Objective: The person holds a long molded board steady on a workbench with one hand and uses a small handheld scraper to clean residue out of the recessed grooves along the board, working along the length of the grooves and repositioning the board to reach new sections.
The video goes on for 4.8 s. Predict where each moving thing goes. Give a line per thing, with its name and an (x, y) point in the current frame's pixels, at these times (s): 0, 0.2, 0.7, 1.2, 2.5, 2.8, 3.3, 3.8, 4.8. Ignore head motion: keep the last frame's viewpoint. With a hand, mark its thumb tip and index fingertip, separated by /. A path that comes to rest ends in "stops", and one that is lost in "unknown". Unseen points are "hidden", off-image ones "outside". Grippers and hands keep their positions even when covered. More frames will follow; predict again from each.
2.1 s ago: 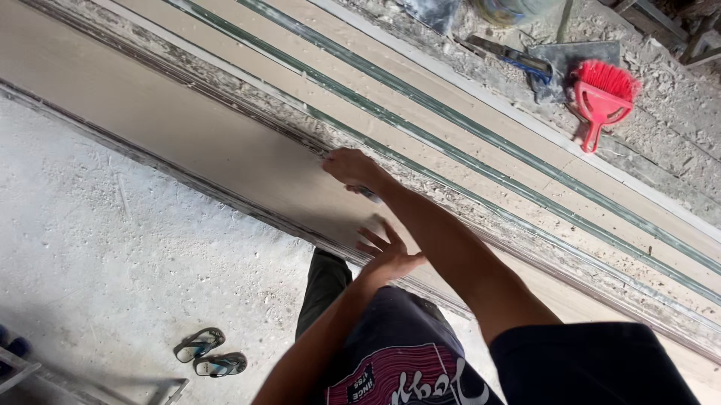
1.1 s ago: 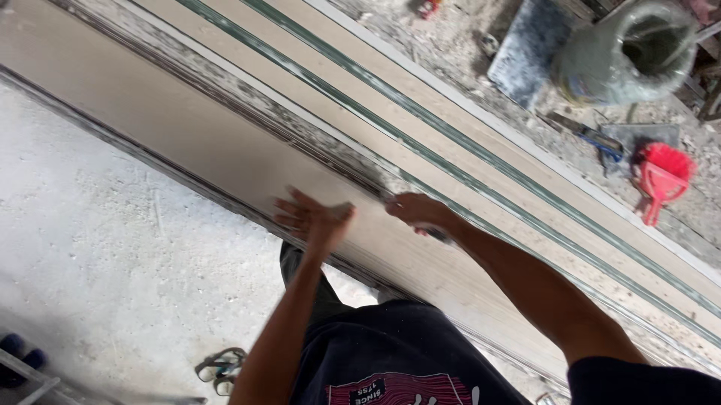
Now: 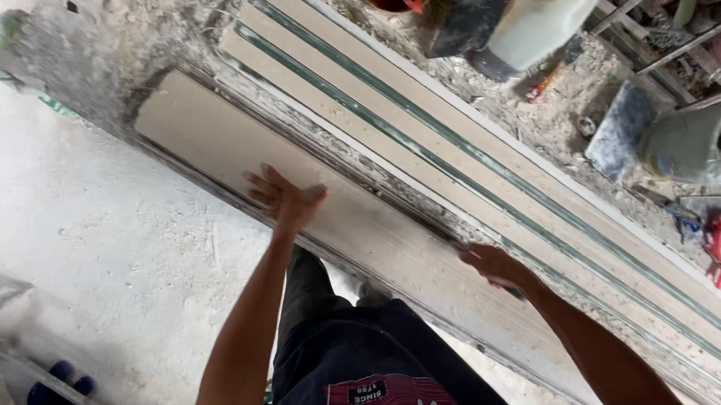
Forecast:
scraper with gray and yellow handle: (487, 270) (413, 219) (266, 130) (247, 125) (347, 308) (368, 344) (420, 394) (523, 402) outside
left hand: (328, 190)/(264, 170) (339, 197)/(276, 176) (344, 230)/(320, 201) (284, 233)/(299, 204) (322, 239)/(329, 218) (362, 270)/(371, 239) (400, 304)/(414, 250) (424, 279)/(427, 235) outside
right hand: (463, 256)/(467, 249) (373, 199)/(373, 193) (212, 101)/(233, 121) (195, 86)/(218, 106) (338, 308)/(348, 313) (365, 345)/(379, 339) (454, 396)/(453, 380) outside/(552, 395) outside

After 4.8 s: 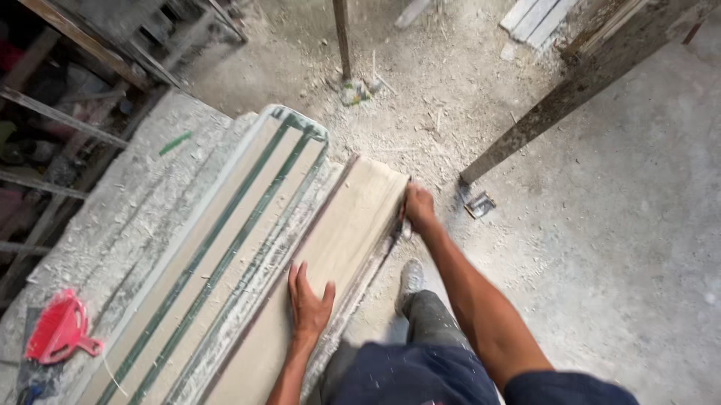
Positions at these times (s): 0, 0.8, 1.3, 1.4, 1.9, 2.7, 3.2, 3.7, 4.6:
scraper with gray and yellow handle: (407, 216) (411, 206) (407, 210) (408, 209) (408, 206) (404, 196) (386, 186) (383, 184) (418, 189)
left hand: (332, 283)/(302, 260) (413, 207)/(357, 187) (408, 211)/(355, 193) (409, 210)/(357, 191) (414, 207)/(358, 189) (402, 198)/(355, 188) (403, 218)/(356, 188) stops
right hand: (410, 175)/(402, 185) (413, 207)/(412, 208) (410, 213)/(410, 210) (411, 211)/(411, 210) (412, 207)/(409, 205) (401, 194)/(398, 197) (394, 185)/(393, 193) (377, 175)/(378, 185) (414, 186)/(410, 194)

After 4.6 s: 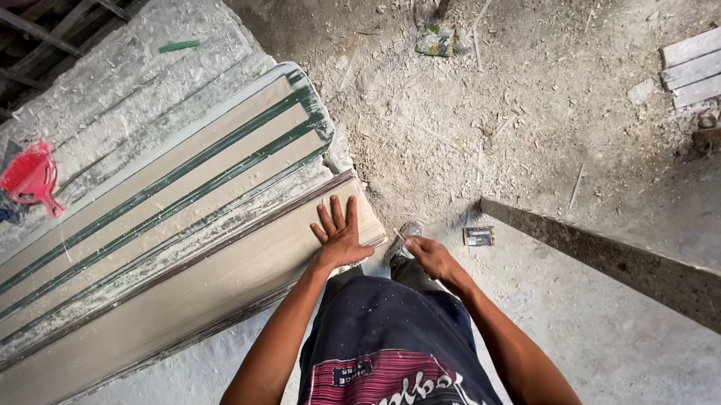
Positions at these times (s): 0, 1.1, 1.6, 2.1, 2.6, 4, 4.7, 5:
scraper with gray and yellow handle: (403, 239) (351, 186) (362, 145) (356, 80) (384, 167) (241, 190) (224, 203) (182, 224)
left hand: (372, 253)/(348, 199) (311, 252)/(284, 222) (305, 264)/(278, 221) (299, 274)/(274, 231) (293, 268)/(269, 229) (251, 266)/(213, 258) (186, 274)/(155, 268) (164, 268)/(130, 258)
right hand: (398, 239)/(396, 233) (337, 165)/(352, 156) (342, 124)/(357, 119) (337, 59)/(340, 75) (365, 140)/(372, 129) (248, 192)/(232, 189) (227, 209)/(217, 199) (185, 230)/(178, 222)

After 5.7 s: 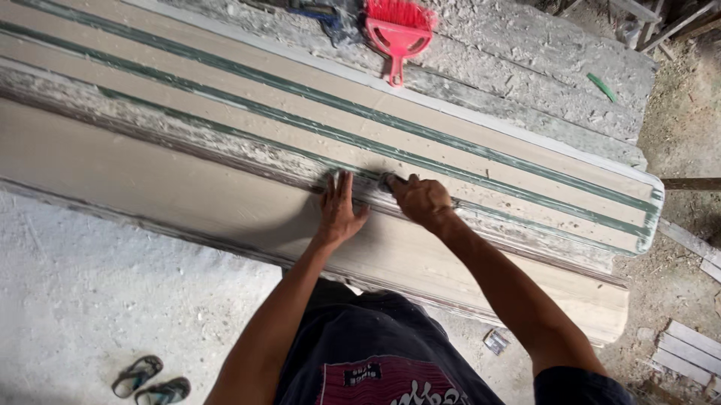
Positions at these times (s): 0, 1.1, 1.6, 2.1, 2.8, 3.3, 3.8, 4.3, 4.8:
scraper with gray and yellow handle: (395, 185) (347, 169) (379, 176) (170, 115) (188, 117) (140, 104) (142, 102) (188, 114) (162, 88)
left hand: (369, 206)/(348, 168) (313, 197)/(294, 154) (267, 178)/(249, 141) (172, 147)/(147, 112) (154, 149)/(126, 115) (77, 136)/(51, 101) (84, 154)/(73, 111) (88, 163)/(78, 116) (86, 161)/(62, 107)
right hand: (405, 196)/(396, 178) (356, 179)/(342, 165) (376, 187)/(375, 168) (180, 126)/(177, 112) (194, 134)/(198, 114) (151, 112)/(135, 91) (139, 112)/(143, 95) (174, 123)/(185, 110) (160, 97)/(168, 89)

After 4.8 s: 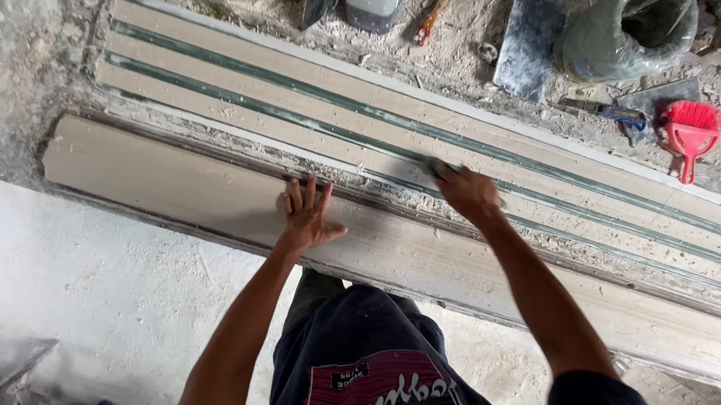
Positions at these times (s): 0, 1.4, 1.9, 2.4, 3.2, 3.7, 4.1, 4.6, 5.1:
scraper with gray and yellow handle: (442, 170) (383, 173) (421, 190) (449, 71) (472, 30) stops
scraper with orange and red handle: (430, 20) (430, 20) (430, 20) (430, 20) (430, 20) (440, 37) (441, 183) (420, 192) (390, 179)
right hand: (441, 180)/(437, 168) (396, 187)/(381, 169) (418, 199)/(415, 177) (438, 60)/(443, 56) (429, 51)/(444, 50) (428, 51)/(434, 56) (447, 205)/(446, 182) (439, 207)/(422, 187) (413, 193)/(392, 174)

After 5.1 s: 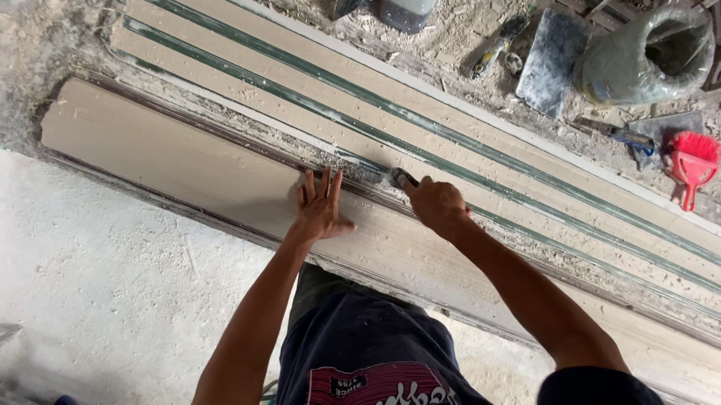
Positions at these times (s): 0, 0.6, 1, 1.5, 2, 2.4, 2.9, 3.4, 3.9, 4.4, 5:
scraper with orange and red handle: (407, 182) (367, 167) (391, 172) (387, 176) (351, 159) (263, 119) (334, 147) (264, 112) (210, 93) (228, 102) (186, 83)
left hand: (353, 229)/(337, 170) (354, 229)/(338, 168) (357, 227)/(342, 166) (287, 173)/(248, 137) (282, 184)/(245, 134) (280, 183)/(244, 134) (286, 187)/(250, 139) (286, 192)/(253, 144) (280, 186)/(241, 139) (287, 191)/(253, 146) (211, 127)/(192, 82)
right hand: (426, 198)/(406, 179) (391, 184)/(371, 165) (420, 191)/(398, 169) (427, 199)/(407, 175) (408, 191)/(384, 168) (332, 152)/(311, 133) (384, 174)/(377, 158) (317, 149)/(312, 132) (271, 131)/(257, 116) (298, 145)/(282, 126) (264, 134)/(259, 119)

